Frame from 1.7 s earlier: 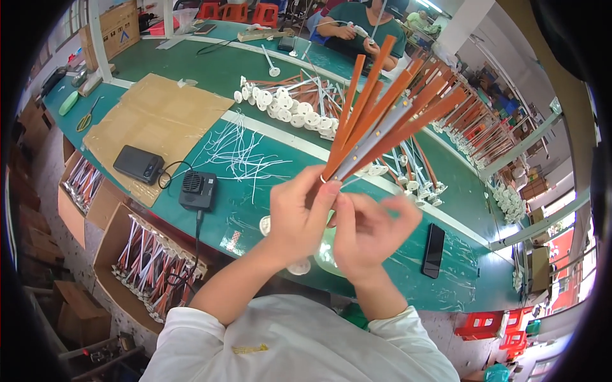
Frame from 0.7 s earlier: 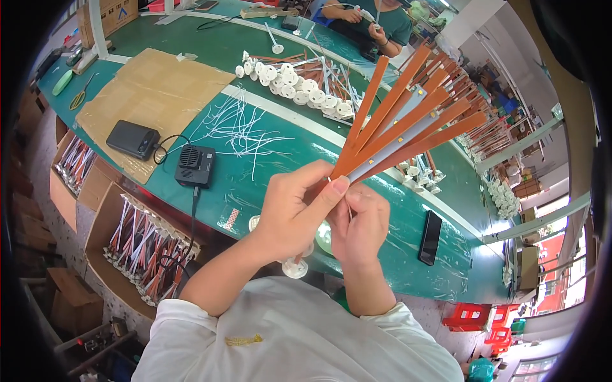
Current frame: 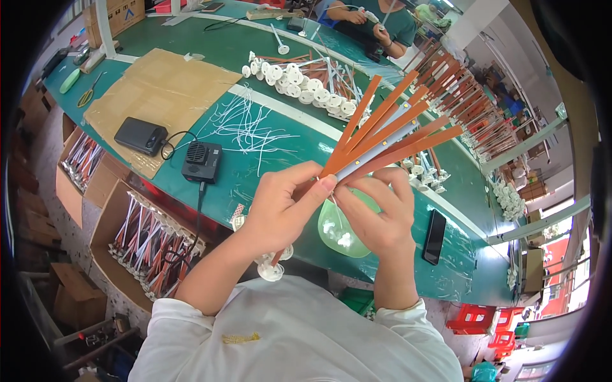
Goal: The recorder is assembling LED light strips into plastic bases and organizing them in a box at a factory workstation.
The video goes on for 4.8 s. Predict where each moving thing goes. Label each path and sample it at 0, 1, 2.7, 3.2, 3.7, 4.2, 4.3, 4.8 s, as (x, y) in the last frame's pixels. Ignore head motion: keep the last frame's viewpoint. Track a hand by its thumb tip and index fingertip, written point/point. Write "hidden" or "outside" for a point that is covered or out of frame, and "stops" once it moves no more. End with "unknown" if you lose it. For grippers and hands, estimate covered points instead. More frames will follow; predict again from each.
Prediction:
bundle of orange LED strips with white bases: (333, 174) (327, 185) (86, 248) (131, 248) (163, 258) (163, 261) (168, 265) (165, 259)
left hand: (331, 180)/(334, 186) (331, 187)/(329, 198) (43, 214)/(56, 222) (134, 250)/(131, 250) (158, 265)/(157, 265) (155, 277)/(152, 274) (160, 280)/(157, 278) (160, 276)/(150, 270)
right hand: (346, 195)/(349, 184) (334, 200)/(336, 211) (201, 172)/(192, 151) (217, 159)/(208, 141) (237, 158)/(231, 133) (239, 158)/(237, 131) (239, 158)/(236, 133) (230, 162)/(223, 140)

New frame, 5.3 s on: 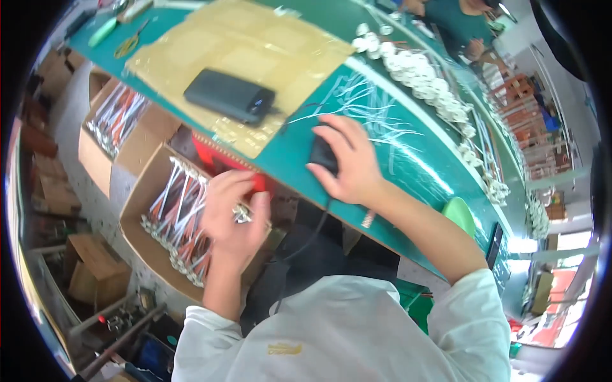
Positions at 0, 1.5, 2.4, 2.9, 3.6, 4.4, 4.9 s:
LED strip with white round base: hidden hidden (537, 190) (536, 194) (507, 156) (516, 197) (530, 217)
left hand: (263, 193)/(251, 177) (406, 170)/(409, 158) (474, 203)/(477, 197) (476, 198)/(477, 194) (456, 173)/(453, 155) (468, 198)/(467, 185) (479, 210)/(478, 196)
right hand: (319, 166)/(322, 130) (484, 193)/(485, 186) (482, 211)/(490, 209) (482, 210)/(490, 206) (474, 210)/(477, 201) (478, 214)/(477, 213) (481, 219)/(488, 217)

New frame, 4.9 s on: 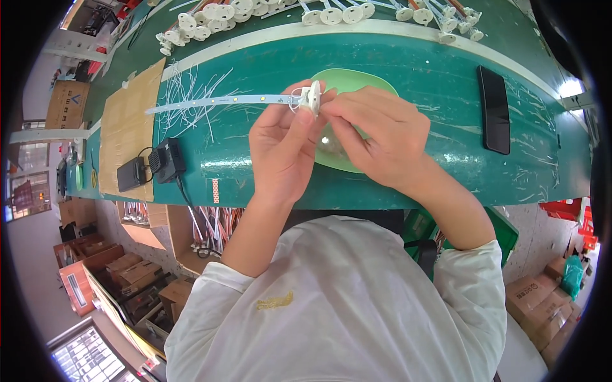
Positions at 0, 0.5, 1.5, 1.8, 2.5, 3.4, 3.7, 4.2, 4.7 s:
LED strip with white round base: (239, 99) (237, 98) (240, 118) (225, 112) (156, 83) (125, 125) stops
LED strip with white round base: hidden hidden hidden hidden hidden outside (421, 8) (287, 101) (258, 133)
left hand: (306, 108)/(312, 83) (301, 111)/(308, 89) (308, 124)/(304, 91) (307, 130)/(300, 89) (225, 153)/(219, 109) (149, 120)/(139, 116) (298, 157)/(289, 128) (334, 221)/(345, 178) (307, 247)/(317, 193)
right hand: (336, 111)/(333, 105) (332, 123)/(319, 116) (332, 120)/(330, 119) (331, 120)/(325, 113) (489, 62)/(485, 50) (461, 44)/(452, 32) (450, 84)/(447, 71) (355, 215)/(345, 212) (331, 228)/(317, 227)

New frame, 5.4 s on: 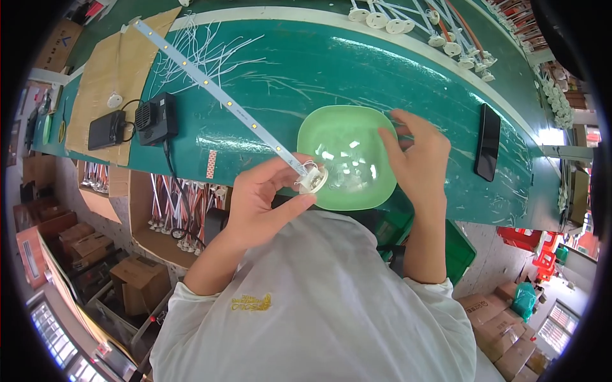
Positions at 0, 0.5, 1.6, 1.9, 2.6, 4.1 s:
LED strip with white round base: (229, 103) (230, 110) (239, 157) (237, 161) (245, 163) (282, 146)
left hand: (313, 200)/(312, 158) (306, 201)/(308, 159) (306, 203)/(298, 147) (304, 206)/(296, 146) (310, 213)/(303, 153) (326, 195)/(323, 146)
right hand: (392, 133)/(395, 118) (353, 145)/(343, 133) (330, 194)/(336, 190) (326, 198)/(331, 192) (330, 200)/(331, 197) (346, 186)/(353, 181)

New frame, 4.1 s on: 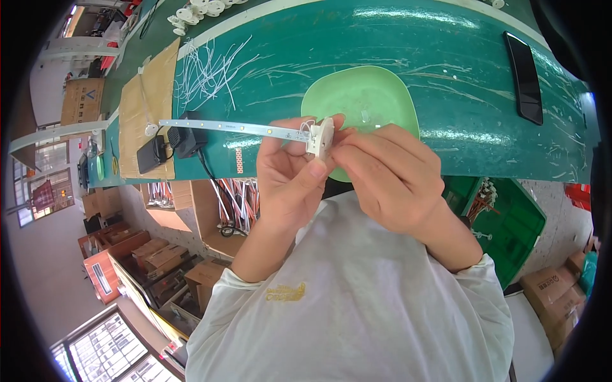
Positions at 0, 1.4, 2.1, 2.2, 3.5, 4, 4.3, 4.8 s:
LED strip with white round base: (244, 129) (129, 91) (146, 103) stops
LED strip with white round base: hidden hidden outside outside (276, 52) (283, 57) (293, 65) (280, 77)
left hand: (326, 166)/(312, 117) (163, 102)/(159, 103) (208, 136)/(196, 123) (216, 145)/(205, 132) (348, 157)/(362, 111) (329, 160)/(351, 119) (325, 158)/(355, 125) (314, 163)/(336, 121)
right hand: (349, 153)/(347, 146) (387, 102)/(391, 102) outside outside (370, 142)/(371, 122) (365, 151)/(357, 138) (357, 153)/(354, 139) (353, 150)/(349, 141)

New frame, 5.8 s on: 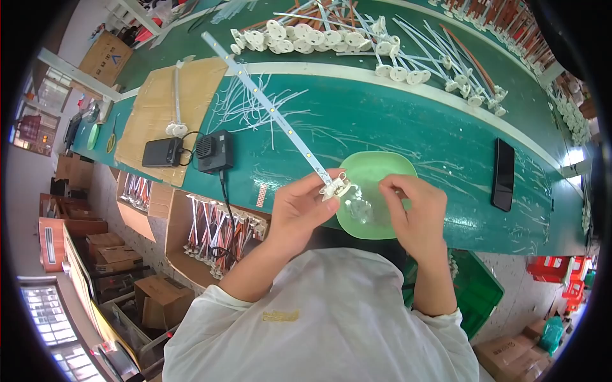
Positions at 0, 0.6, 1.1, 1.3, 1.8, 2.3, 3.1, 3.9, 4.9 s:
LED strip with white round base: (277, 117) (282, 110) (265, 127) (274, 127) (280, 128) (304, 121) (278, 127) (297, 182) (290, 190)
left hand: (338, 202)/(343, 171) (358, 213)/(372, 166) (342, 214)/(356, 157) (323, 206)/(344, 159) (294, 197)/(323, 149) (317, 220)/(345, 171) (326, 217)/(346, 159) (345, 224)/(347, 174) (351, 235)/(349, 194)
right hand: (387, 191)/(387, 187) (352, 225)/(353, 212) (356, 226)/(364, 222) (350, 231)/(354, 225) (347, 232)/(354, 227) (337, 240)/(337, 225) (350, 230)/(353, 224) (384, 214)/(386, 212) (370, 222)/(371, 214)

